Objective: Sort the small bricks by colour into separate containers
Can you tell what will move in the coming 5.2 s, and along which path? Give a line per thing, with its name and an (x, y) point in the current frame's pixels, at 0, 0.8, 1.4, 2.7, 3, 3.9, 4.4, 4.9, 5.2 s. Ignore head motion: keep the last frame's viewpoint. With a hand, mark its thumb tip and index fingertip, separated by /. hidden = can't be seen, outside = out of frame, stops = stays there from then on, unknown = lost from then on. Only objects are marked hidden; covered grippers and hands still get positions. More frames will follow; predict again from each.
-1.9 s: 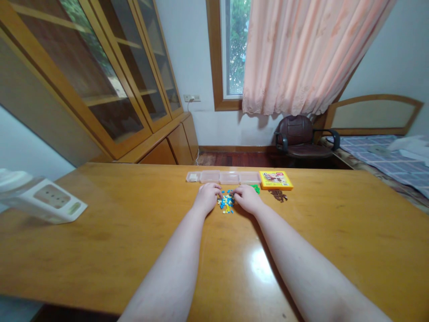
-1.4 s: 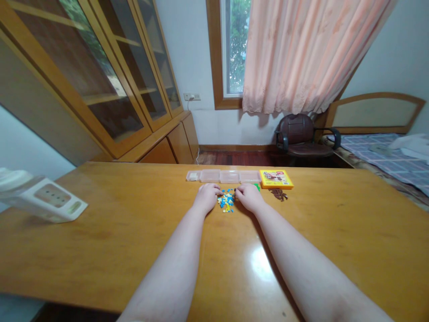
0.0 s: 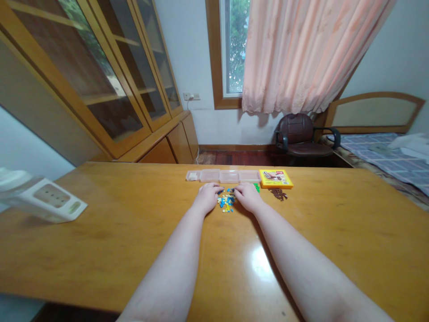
left hand: (216, 193)/(224, 190) (215, 193)/(221, 198) (214, 193)/(218, 198) (216, 193)/(222, 197) (216, 194)/(222, 197) (216, 193)/(224, 195) (215, 195)/(222, 197) (213, 196)/(219, 199) (212, 193)/(217, 196)

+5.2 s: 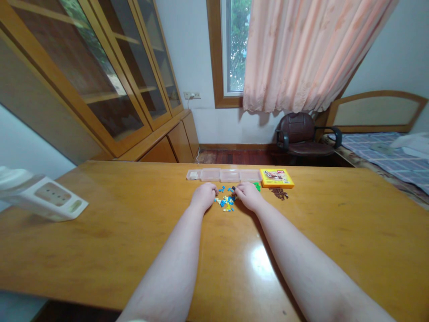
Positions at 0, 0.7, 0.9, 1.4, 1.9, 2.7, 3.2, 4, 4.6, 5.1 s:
left hand: (212, 192)/(217, 195) (214, 193)/(216, 197) (214, 193)/(218, 194) (215, 193)/(221, 195) (218, 193)/(224, 190) (218, 195)/(221, 198) (220, 198)/(224, 201) (217, 197)/(222, 199) (223, 200)/(230, 199) (222, 199)/(228, 201)

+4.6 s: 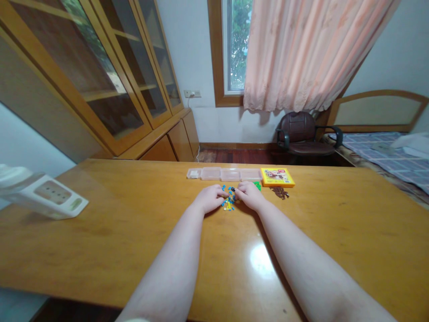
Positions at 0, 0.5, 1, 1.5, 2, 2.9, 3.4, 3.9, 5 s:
left hand: (223, 199)/(230, 198) (222, 198)/(229, 200) (222, 197)/(227, 200) (219, 196)/(221, 202) (218, 200)/(222, 203) (220, 200)/(223, 205) (222, 198)/(221, 203) stops
right hand: (233, 190)/(236, 200) (233, 189)/(233, 198) (232, 194)/(235, 202) (230, 195)/(231, 202) (232, 190)/(233, 197) (228, 196)/(230, 205) (228, 196)/(229, 204) (226, 199)/(225, 205) (228, 194)/(231, 200)

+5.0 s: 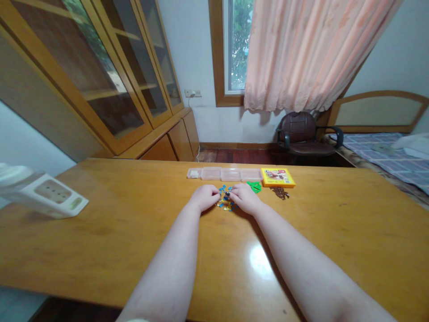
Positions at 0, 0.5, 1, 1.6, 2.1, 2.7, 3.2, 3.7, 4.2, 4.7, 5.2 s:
left hand: (220, 197)/(219, 202) (222, 196)/(219, 203) (222, 198)/(219, 204) (222, 199)/(221, 204) (224, 199)/(226, 200) (225, 200)/(220, 207) (225, 199)/(221, 205) (224, 199)/(222, 206) (226, 200)/(226, 205) (227, 204)/(226, 209) (229, 204)/(225, 210)
right hand: (228, 194)/(231, 200) (223, 203)/(226, 208) (227, 197)/(231, 203) (232, 189)/(233, 196) (230, 194)/(230, 203) (230, 194)/(233, 203) (230, 195)/(233, 205) (232, 201)/(233, 211) (233, 197)/(235, 207) (235, 189)/(238, 200) unknown

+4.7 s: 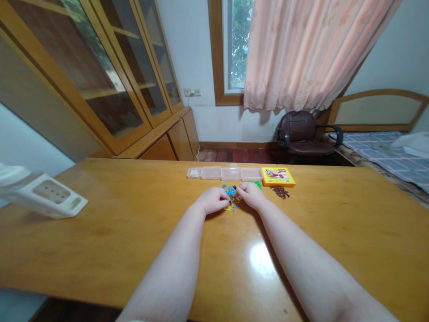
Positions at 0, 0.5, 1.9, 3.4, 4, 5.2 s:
left hand: (228, 203)/(227, 208) (229, 204)/(225, 209) (232, 208)/(236, 208) (217, 192)/(221, 195) (219, 193)/(225, 196) (220, 193)/(226, 193)

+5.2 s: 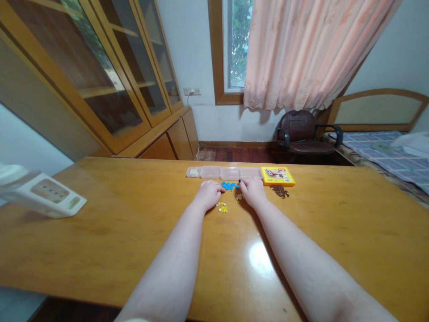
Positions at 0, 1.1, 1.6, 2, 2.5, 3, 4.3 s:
left hand: (219, 192)/(225, 193) (221, 191)/(226, 187) (222, 190)/(225, 190) (223, 193)/(229, 190) (219, 187)/(222, 184) (224, 190)/(220, 181) (225, 201)/(222, 184)
right hand: (241, 182)/(241, 189) (240, 182)/(241, 191) (238, 183)/(240, 192) (236, 185)/(237, 191) (246, 176)/(242, 183) (233, 184)/(231, 194) (229, 193)/(229, 202)

